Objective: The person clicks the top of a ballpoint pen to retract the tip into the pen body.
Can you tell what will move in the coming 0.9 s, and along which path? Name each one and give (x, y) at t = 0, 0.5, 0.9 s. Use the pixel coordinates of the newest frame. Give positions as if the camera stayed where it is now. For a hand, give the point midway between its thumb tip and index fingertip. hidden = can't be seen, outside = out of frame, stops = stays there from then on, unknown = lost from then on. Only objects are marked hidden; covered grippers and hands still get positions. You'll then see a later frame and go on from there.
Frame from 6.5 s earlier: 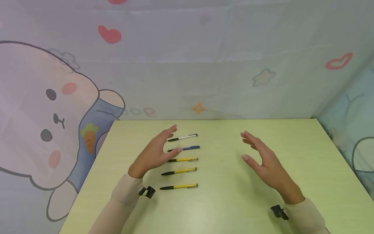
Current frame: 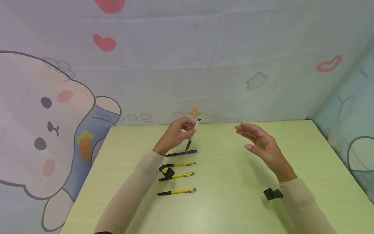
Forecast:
white pen with black grip: (193, 135) (199, 133) (202, 132)
left hand: (194, 128) (199, 127) (202, 125)
right hand: (239, 134) (235, 130) (232, 126)

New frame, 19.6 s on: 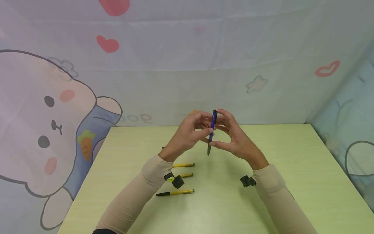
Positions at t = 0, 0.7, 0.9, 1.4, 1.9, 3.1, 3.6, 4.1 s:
blue pen with black grip: (212, 133) (211, 130) (211, 131) (208, 130) (205, 131) (185, 142) (184, 145) (181, 150)
left hand: (211, 124) (210, 123) (210, 123) (208, 123) (205, 124) (188, 136) (186, 142) (183, 147)
right hand: (211, 126) (212, 125) (212, 126) (213, 126) (214, 129) (222, 147) (226, 148) (226, 148)

